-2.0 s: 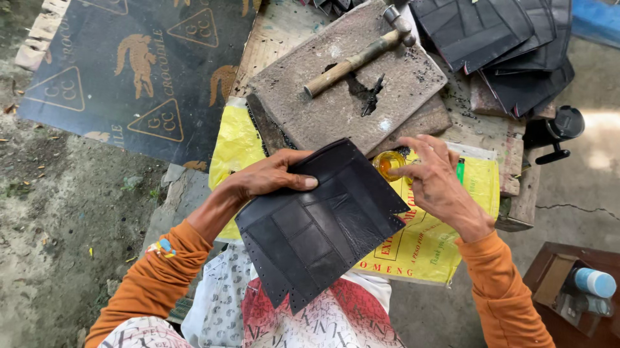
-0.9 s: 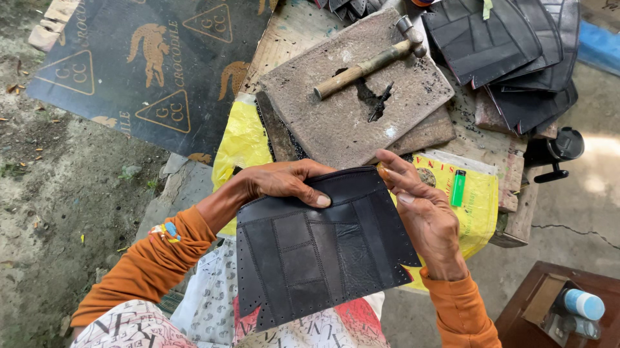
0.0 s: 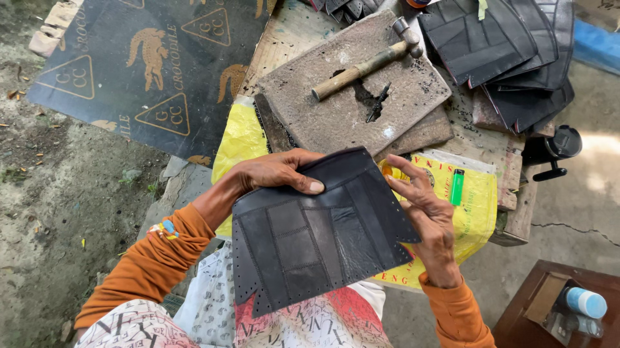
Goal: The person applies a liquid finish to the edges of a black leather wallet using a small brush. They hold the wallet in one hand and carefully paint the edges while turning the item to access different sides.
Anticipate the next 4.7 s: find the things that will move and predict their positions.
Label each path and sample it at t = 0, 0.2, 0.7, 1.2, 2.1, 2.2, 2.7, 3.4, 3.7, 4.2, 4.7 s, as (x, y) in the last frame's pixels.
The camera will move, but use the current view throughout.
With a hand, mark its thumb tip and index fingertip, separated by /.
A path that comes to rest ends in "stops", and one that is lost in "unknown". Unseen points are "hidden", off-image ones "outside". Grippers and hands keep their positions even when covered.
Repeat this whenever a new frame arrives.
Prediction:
black patchwork leather wallet piece: (318, 230) (319, 232) (318, 242) (317, 232) (312, 220) (311, 218) (303, 216) (306, 213) (306, 213) (305, 215) (317, 237)
left hand: (320, 190)/(347, 173) (322, 193)/(348, 173) (325, 201)/(352, 182) (320, 192)/(346, 172) (309, 178)/(331, 154) (309, 177)/(330, 151) (304, 179)/(320, 162) (304, 172)/(325, 155) (304, 172)/(325, 154) (305, 175)/(326, 159) (323, 197)/(348, 180)
right hand: (406, 213)/(390, 182) (400, 208)/(387, 178) (401, 197)/(383, 176) (403, 202)/(386, 186) (426, 215)/(411, 206) (431, 214)/(416, 210) (407, 188)/(399, 181) (409, 196)/(397, 178) (410, 204)/(393, 183) (430, 216)/(398, 192) (431, 198)/(382, 171)

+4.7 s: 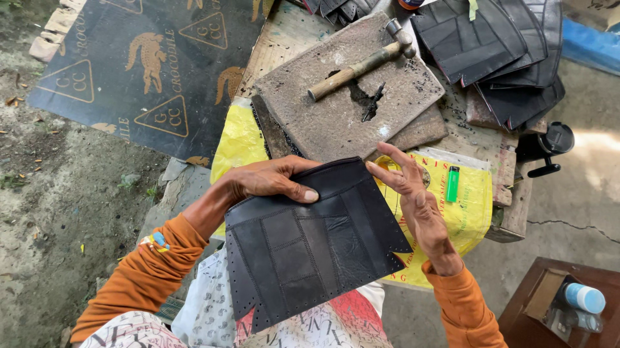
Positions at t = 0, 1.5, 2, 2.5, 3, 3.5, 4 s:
black patchwork leather wallet piece: (312, 240) (289, 224) (290, 228) (291, 236) stops
left hand: (317, 199)/(341, 181) (298, 185)/(327, 161) (307, 191)/(339, 170) (310, 195)/(346, 181) stops
right hand: (422, 198)/(374, 172) (411, 188)/(388, 175) (416, 192)/(391, 187) (396, 195)/(382, 185) (391, 197)/(373, 187) (394, 194)/(371, 184) (399, 194)/(370, 192)

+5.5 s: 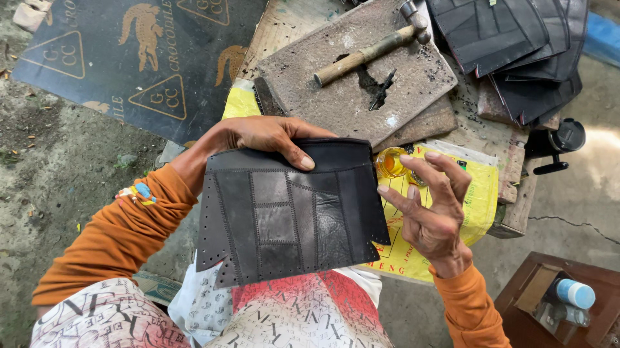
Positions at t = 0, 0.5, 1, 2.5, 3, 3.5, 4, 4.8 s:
black patchwork leather wallet piece: (293, 210) (291, 207) (288, 201) (284, 183) (313, 149) (333, 176) (334, 186) (339, 186)
left hand: (312, 170)/(348, 150) (308, 166)/(343, 143) (302, 158)/(334, 134) (293, 141)/(318, 112) (293, 140)/(293, 119) (310, 161)/(308, 152) (311, 161)/(310, 152) (319, 164)/(319, 151)
right hand: (411, 186)/(380, 189) (409, 192)/(380, 197) (411, 191)/(381, 194) (425, 197)/(392, 202) (419, 179)/(403, 176) (421, 175)/(406, 172) (428, 160)/(415, 165) (421, 162)/(404, 126)

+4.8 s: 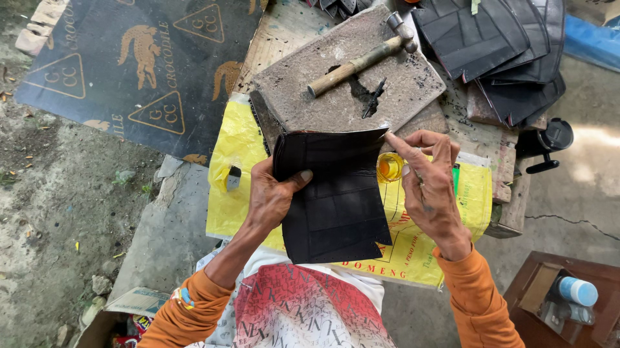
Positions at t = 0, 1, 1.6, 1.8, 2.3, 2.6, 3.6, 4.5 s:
right hand: (409, 167)/(389, 134) (408, 178)/(409, 137) (382, 193)/(388, 130) (383, 191)/(391, 128) (385, 192)/(379, 135) (417, 168)/(393, 127) (410, 169)/(379, 144) (385, 197)/(379, 133)

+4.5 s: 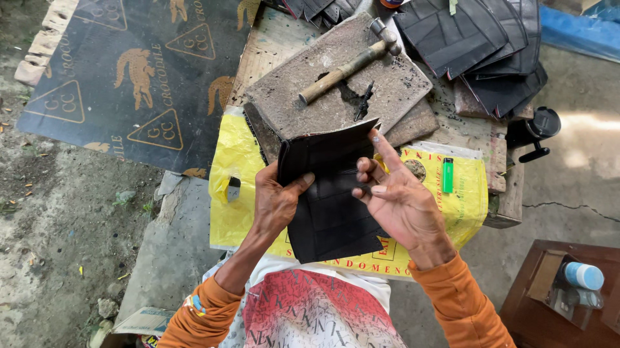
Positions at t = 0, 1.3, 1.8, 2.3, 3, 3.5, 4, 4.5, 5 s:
black patchwork leather wallet piece: (332, 190) (323, 191) (335, 192) (334, 189) (334, 193) (313, 204) (320, 211) (322, 216) (323, 218)
left hand: (313, 176)/(311, 165) (301, 177)/(298, 166) (315, 178)/(312, 165) (316, 175)/(314, 162) (313, 178)/(310, 164) (291, 181)/(289, 168) (299, 185)/(297, 168) (303, 188)/(301, 173) (306, 189)/(307, 172)
right hand: (381, 192)/(371, 132) (396, 183)/(394, 175) (380, 178)/(381, 125) (381, 186)/(372, 132) (418, 162)/(422, 117) (412, 182)/(386, 168) (414, 173)/(391, 171) (415, 164)/(399, 164) (401, 168)/(381, 148)

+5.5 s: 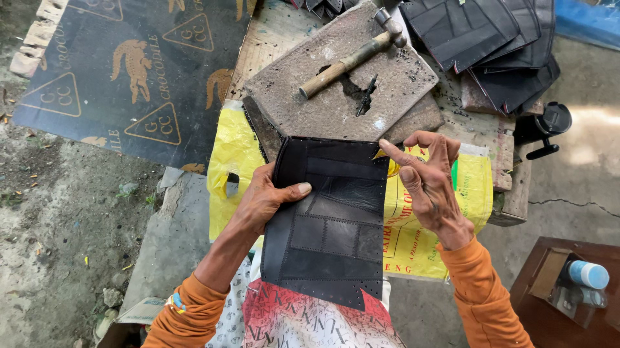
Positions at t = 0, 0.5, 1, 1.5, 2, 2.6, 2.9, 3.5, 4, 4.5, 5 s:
black patchwork leather wallet piece: (325, 218) (326, 218) (324, 218) (325, 218) (325, 218) (324, 218) (323, 219) (324, 219) (325, 220) (321, 207) (306, 174)
left hand: (309, 188)/(308, 172) (308, 188)/(308, 172) (308, 188)/(307, 172) (307, 188)/(308, 170) (308, 188)/(308, 172) (309, 189)/(308, 173) (308, 189)/(307, 174) (308, 188)/(309, 174) (310, 190)/(310, 175) (298, 180)/(299, 163) (275, 177)/(284, 161)
right hand: (402, 170)/(384, 147) (393, 177)/(380, 155) (382, 185)/(375, 166) (390, 182)/(380, 164) (393, 175)/(382, 156) (383, 183)/(373, 165) (401, 174)/(389, 158) (391, 182)/(380, 164) (391, 179)/(379, 161) (406, 169)/(398, 156) (410, 174)/(383, 165)

